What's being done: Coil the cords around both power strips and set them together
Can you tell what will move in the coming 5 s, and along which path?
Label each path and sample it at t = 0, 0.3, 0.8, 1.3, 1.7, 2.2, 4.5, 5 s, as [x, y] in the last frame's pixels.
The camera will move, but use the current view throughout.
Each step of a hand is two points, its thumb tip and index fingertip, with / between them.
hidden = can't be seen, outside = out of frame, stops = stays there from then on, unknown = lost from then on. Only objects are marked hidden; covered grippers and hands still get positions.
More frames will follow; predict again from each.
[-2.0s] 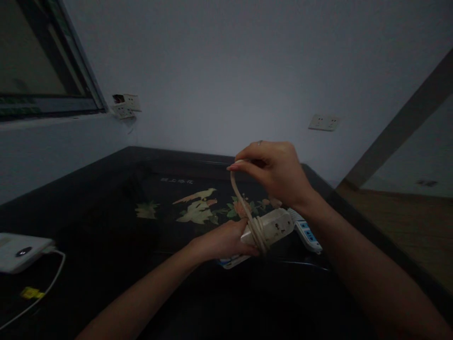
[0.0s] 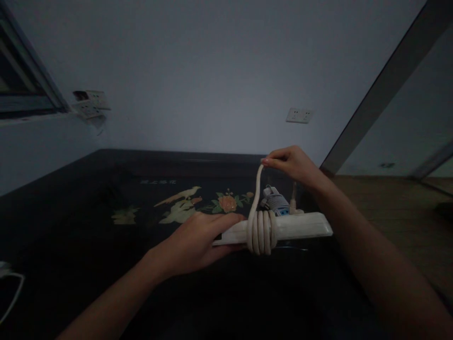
cream power strip with cord: [263, 230] [263, 229] [179, 148] [183, 156] [196, 165] [213, 193] [238, 192] [206, 169]
left hand: [241, 246]/[247, 230] [230, 244]/[240, 219] [176, 163]/[167, 153] [182, 166]/[177, 162] [194, 174]/[188, 171] [209, 200]/[205, 192] [230, 204]/[226, 185] [196, 178]/[206, 177]
right hand: [259, 161]/[262, 169] [252, 185]/[257, 197] [228, 193]/[237, 206] [249, 169]/[253, 174] [264, 163]/[256, 158] [242, 197]/[239, 201] unknown

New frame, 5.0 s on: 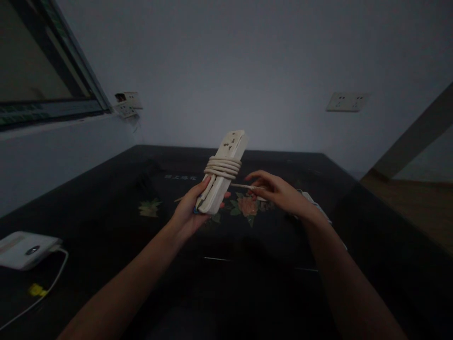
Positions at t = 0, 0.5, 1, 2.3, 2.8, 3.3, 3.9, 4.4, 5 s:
cream power strip with cord: [223, 169] [224, 177] [228, 173] [276, 224] [237, 178] [230, 178] [235, 178] [234, 179] [228, 173]
left hand: [211, 179]/[223, 178] [206, 185]/[222, 196] [210, 183]/[227, 181] [256, 237]/[251, 188] [223, 192]/[225, 166] [220, 185]/[229, 176] [227, 188]/[234, 177] [234, 204]/[232, 176] [229, 193]/[225, 172]
right hand: [252, 191]/[245, 182] [251, 196]/[251, 199] [254, 201]/[243, 179] [253, 198]/[245, 195] [242, 194]/[237, 186] [259, 216]/[241, 203] [239, 192]/[248, 198] [242, 189]/[249, 193] [240, 193]/[243, 193]

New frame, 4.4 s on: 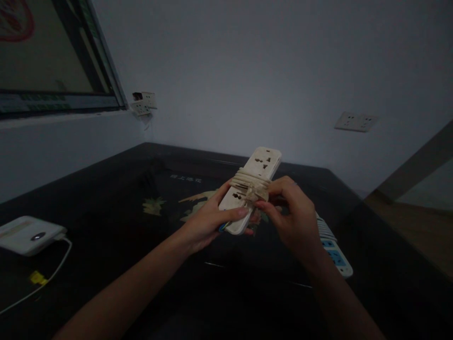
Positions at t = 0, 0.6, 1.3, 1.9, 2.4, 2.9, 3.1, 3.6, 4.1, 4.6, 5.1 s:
cream power strip with cord: [251, 187] [246, 181] [239, 177] [241, 177] [242, 181] [238, 178] [239, 179] [238, 178] [236, 179] [238, 179] [241, 179]
left hand: [250, 212]/[247, 184] [247, 201]/[240, 180] [241, 194]/[233, 172] [245, 199]/[235, 175] [240, 204]/[241, 179] [241, 200]/[238, 172] [242, 202]/[237, 172] [241, 201]/[239, 177] [241, 196]/[234, 174] [243, 197]/[232, 171] [243, 205]/[235, 176]
right hand: [258, 198]/[265, 203] [256, 202]/[261, 202] [260, 200]/[257, 198] [259, 200]/[256, 198] [251, 205]/[257, 205] [255, 214]/[256, 203] [253, 215]/[257, 202] [253, 212]/[251, 193] [252, 207]/[252, 194] [250, 205]/[253, 195] [250, 207]/[250, 192]

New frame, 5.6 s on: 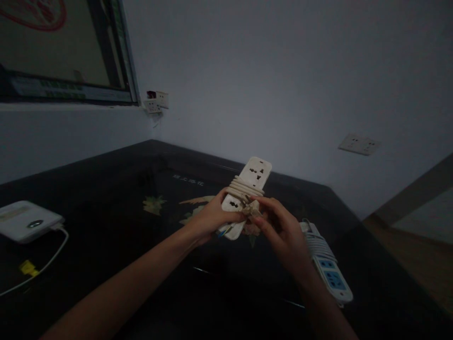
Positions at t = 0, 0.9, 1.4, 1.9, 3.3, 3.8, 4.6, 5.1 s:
left hand: [250, 219]/[242, 194] [244, 200]/[237, 178] [236, 188]/[232, 177] [236, 190]/[232, 177] [236, 192]/[230, 180] [235, 194]/[229, 184] [235, 196]/[236, 184] [237, 197]/[239, 184]
right hand: [255, 216]/[250, 200] [251, 217]/[252, 205] [244, 221]/[243, 208] [240, 220]/[241, 208] [243, 220]/[245, 210] [240, 216]/[244, 206] [239, 230]/[251, 190] [242, 230]/[253, 196]

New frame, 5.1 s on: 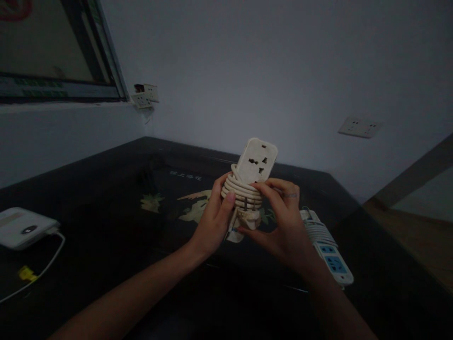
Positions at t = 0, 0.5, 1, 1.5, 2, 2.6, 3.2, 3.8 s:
cream power strip with cord: [244, 190] [252, 189] [264, 182] [264, 200] [270, 189] [251, 215] [280, 240] [292, 238]
left hand: [233, 188]/[235, 175] [241, 188]/[244, 173] [248, 197]/[251, 197] [234, 187]/[240, 204] [233, 184]/[239, 180] [228, 182]/[225, 178] [269, 240]/[260, 217] [295, 256]/[279, 221]
right hand: [240, 221]/[250, 186] [247, 221]/[259, 183] [253, 208]/[275, 174] [302, 181]/[298, 166] [301, 178]/[296, 181] [266, 230]/[262, 209] [295, 265]/[285, 241] [304, 251]/[300, 235]

